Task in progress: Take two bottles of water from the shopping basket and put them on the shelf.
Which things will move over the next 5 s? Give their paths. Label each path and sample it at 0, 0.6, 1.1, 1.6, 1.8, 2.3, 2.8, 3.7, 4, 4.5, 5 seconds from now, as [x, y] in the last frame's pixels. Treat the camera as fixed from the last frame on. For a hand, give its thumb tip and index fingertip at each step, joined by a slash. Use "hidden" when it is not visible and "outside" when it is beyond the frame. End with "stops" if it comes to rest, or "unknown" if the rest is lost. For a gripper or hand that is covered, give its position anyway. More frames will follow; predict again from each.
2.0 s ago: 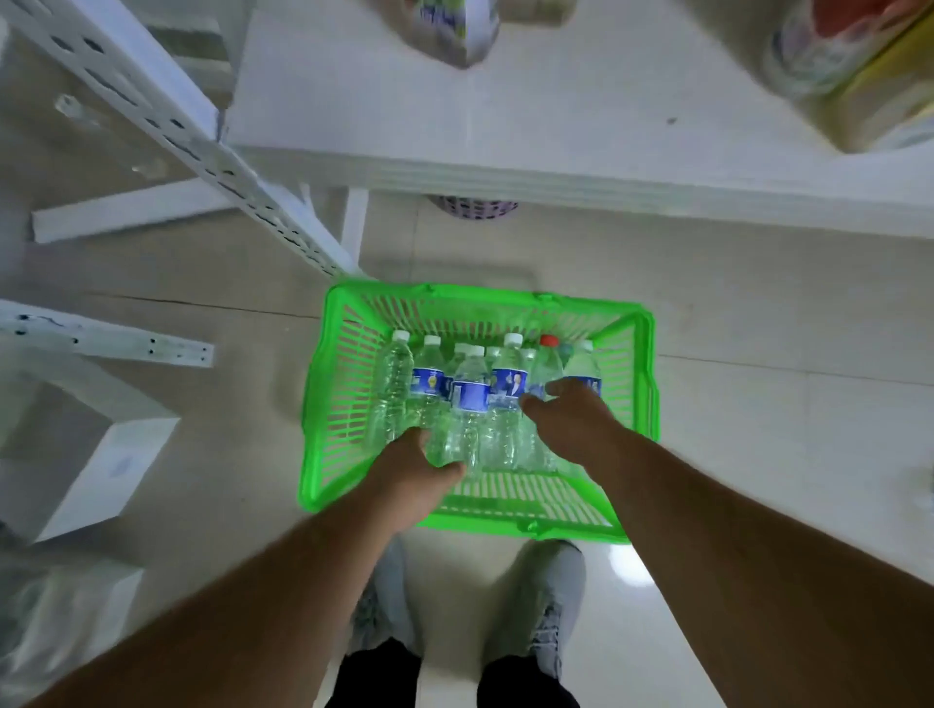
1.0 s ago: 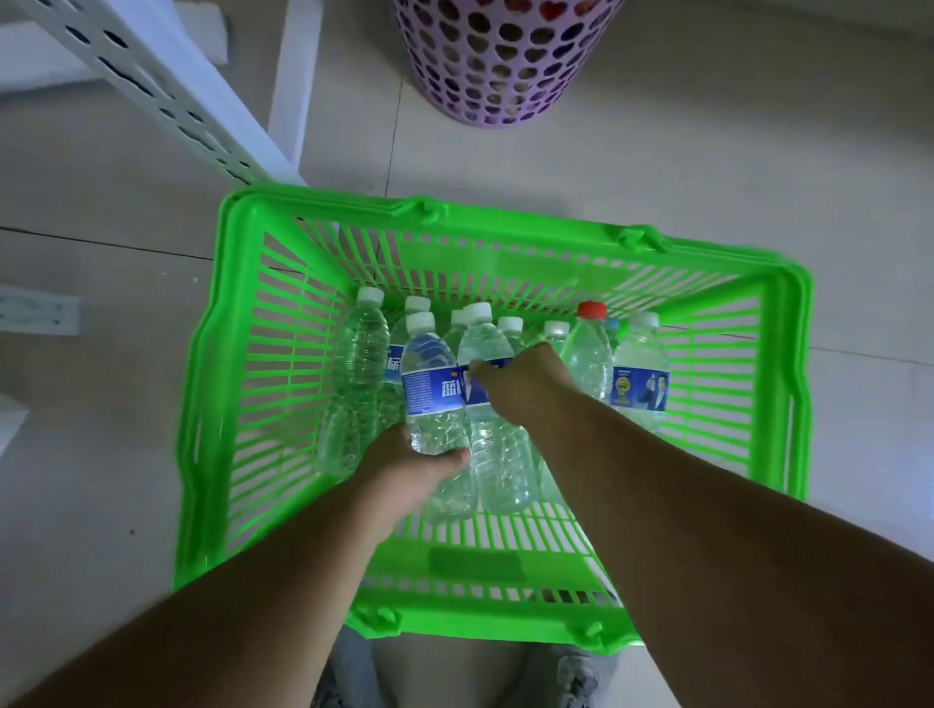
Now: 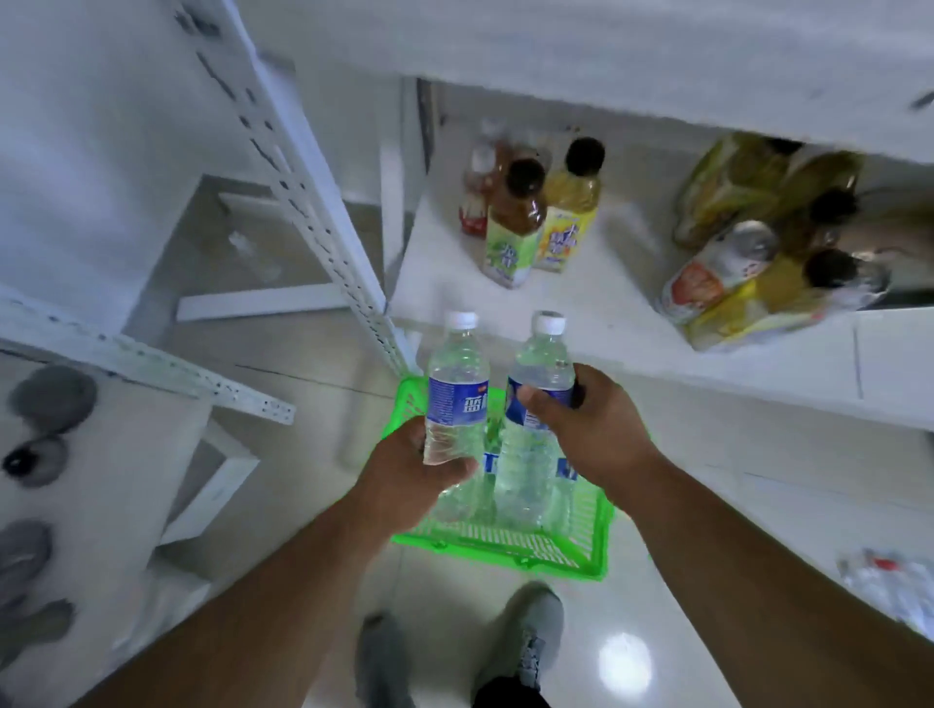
blue-label water bottle: [457, 416] hidden hidden hidden hidden outside outside outside outside stops
blue-label water bottle: [534, 420] hidden hidden hidden hidden hidden outside outside outside stops

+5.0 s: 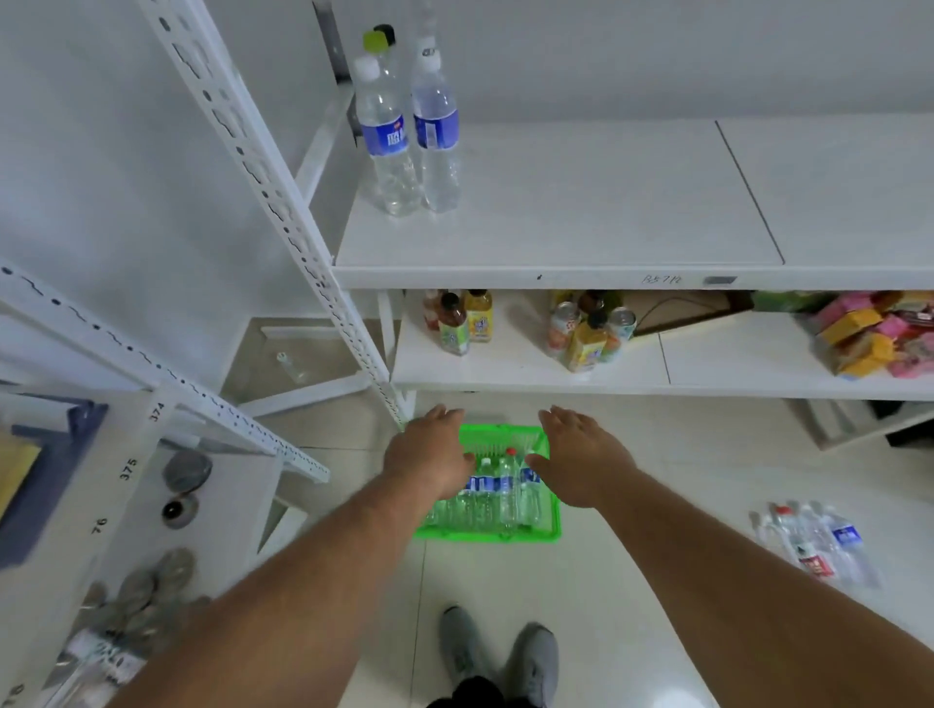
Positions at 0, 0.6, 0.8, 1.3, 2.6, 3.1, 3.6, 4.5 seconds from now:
red-capped clear bottle: [509, 486] [509, 486] [509, 486] [509, 486] [492, 487] [470, 441] [401, 405] [375, 399]
blue-label water bottle: [530, 492] [530, 492] [530, 492] [530, 492] [512, 482] [501, 429] [459, 374] [474, 365]
left hand: [472, 454]/[460, 403] [473, 492]/[465, 453] [486, 479]/[475, 447] [498, 482]/[480, 469] [501, 492]/[482, 486] [483, 460]/[470, 449] [416, 447]/[402, 410] [412, 447]/[379, 391]
right hand: [528, 450]/[545, 403] [520, 493]/[537, 459] [529, 477]/[543, 448] [523, 467]/[532, 468] [504, 469]/[512, 476] [494, 419]/[500, 420] [448, 355]/[465, 335] [453, 313]/[476, 290]

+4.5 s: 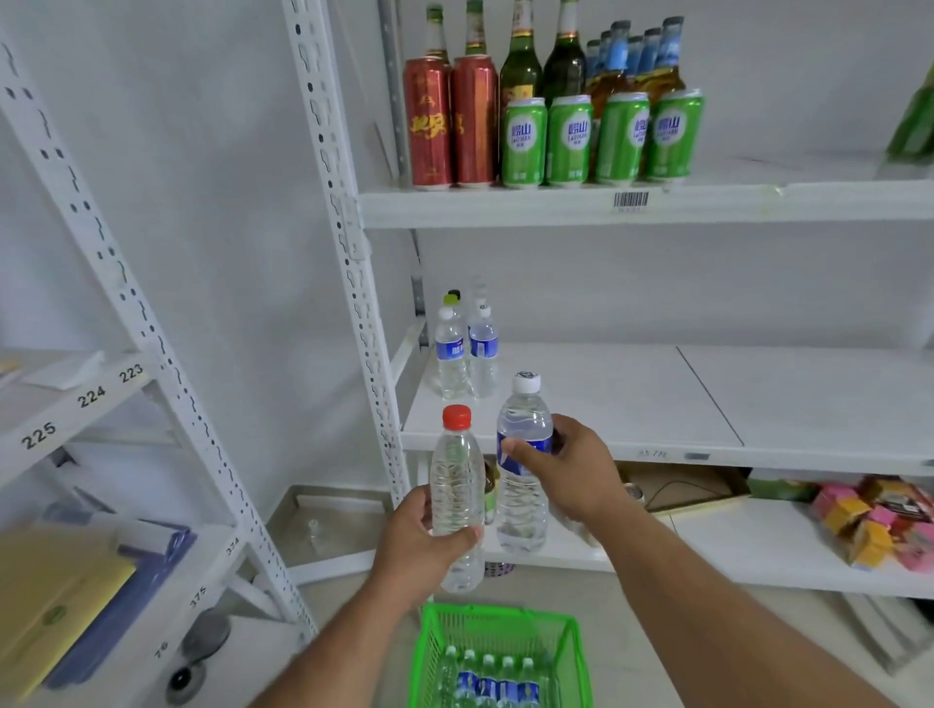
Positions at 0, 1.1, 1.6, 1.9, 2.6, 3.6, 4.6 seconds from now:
red-capped clear bottle: [457, 498] [437, 388] [443, 368] stops
blue-label water bottle: [524, 463] [476, 363] [479, 354] [479, 354] [479, 349] [484, 359] [484, 365]
left hand: [477, 534]/[457, 495] [450, 409]/[437, 390] [457, 388]/[441, 370] [454, 387]/[441, 370] [456, 385]/[446, 367] [455, 390]/[440, 370] [458, 453]/[444, 421]
right hand: [511, 439]/[521, 431] [470, 361]/[476, 354] [474, 357]/[480, 351] [473, 356]/[480, 351] [471, 350]/[479, 343] [474, 367]/[491, 355] [487, 442]/[504, 425]

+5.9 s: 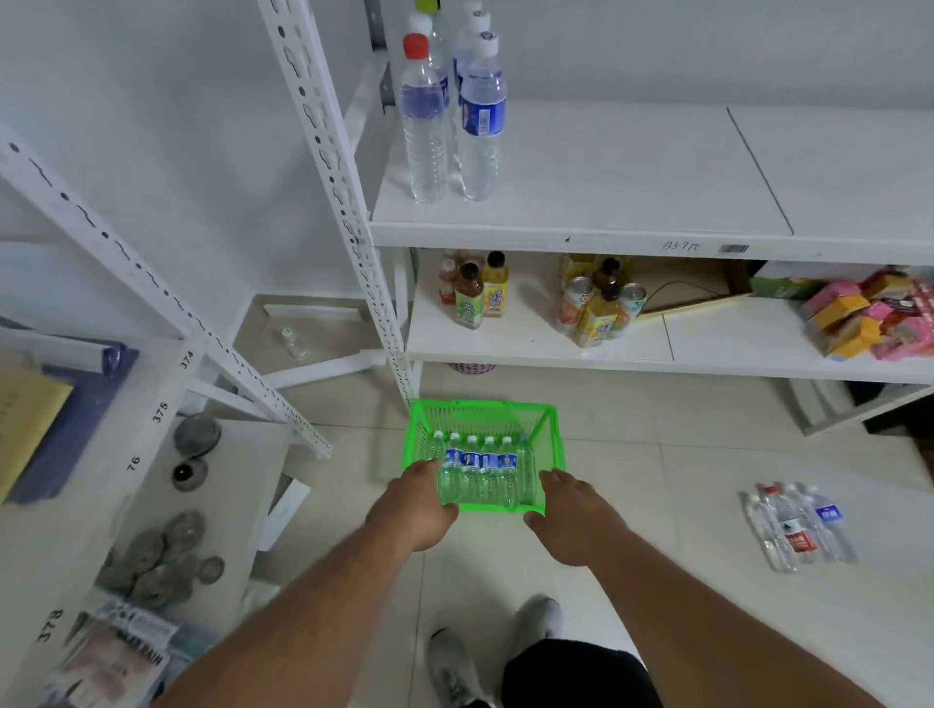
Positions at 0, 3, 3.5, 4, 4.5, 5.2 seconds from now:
unlabeled white-capped bottle: [435, 455] [435, 457] [443, 449] [440, 401] [409, 324] [573, 210]
blue-label water bottle: [452, 466] hidden [465, 454] [472, 400] [468, 307] [709, 168]
left hand: [460, 507]/[441, 460] [446, 467]/[433, 469] [457, 457]/[453, 457] [453, 418]/[443, 416] [429, 360]/[421, 339] [590, 253]/[561, 218]

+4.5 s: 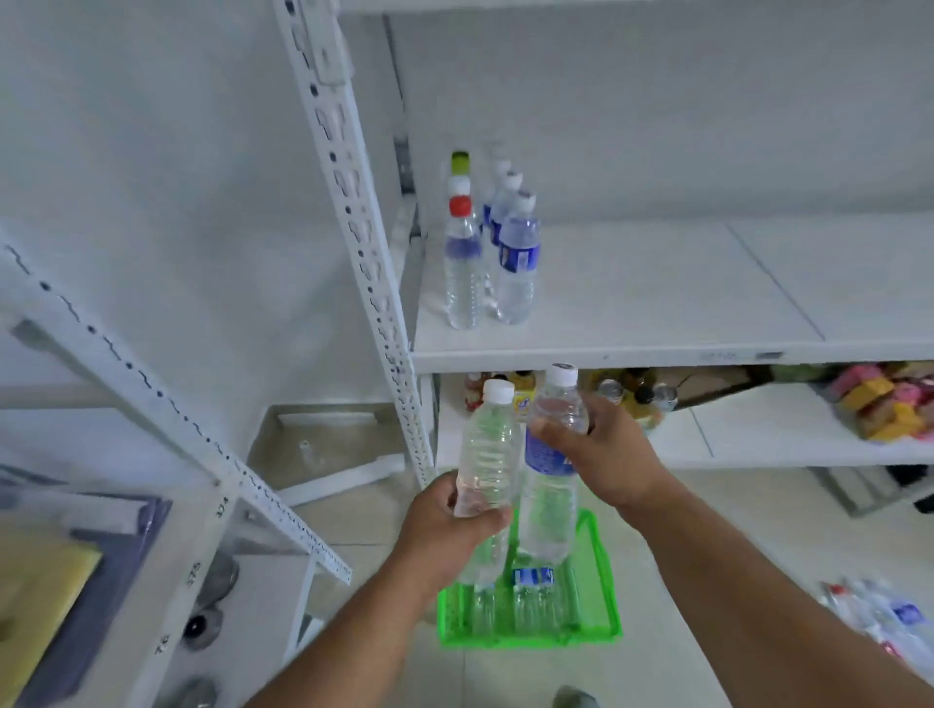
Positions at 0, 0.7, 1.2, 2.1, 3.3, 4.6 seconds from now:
unlabeled white-capped bottle: [487, 482] [729, 382] [710, 271] [634, 175] [557, 174] [601, 157]
blue-label water bottle: [552, 464] [884, 346] [817, 255] [689, 164] [595, 160] [631, 151]
left hand: [508, 517]/[495, 491] [685, 415]/[648, 380] [682, 328]/[654, 300] [624, 233]/[613, 215] [561, 202]/[537, 189] [618, 303]/[606, 262]
right hand: [537, 422]/[540, 414] [764, 301]/[768, 287] [743, 233]/[747, 221] [657, 165]/[658, 155] [580, 160]/[584, 163] [644, 289]/[648, 263]

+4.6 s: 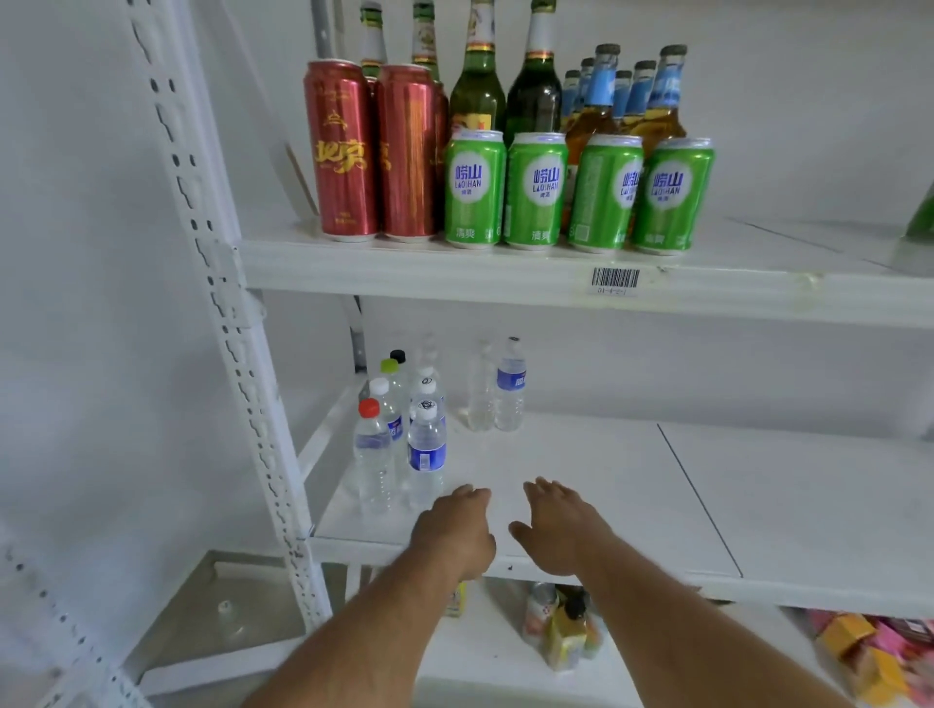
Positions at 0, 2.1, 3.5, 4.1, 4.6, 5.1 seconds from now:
blue-label water bottle: hidden outside outside outside [369, 700] [512, 656]
blue-label water bottle: hidden outside outside outside outside [622, 662]
left hand: [486, 529]/[486, 480] outside outside outside outside outside/[514, 683]
right hand: [513, 517]/[529, 485] outside outside outside/[360, 686] [423, 690]/[464, 645] [597, 618]/[611, 583]

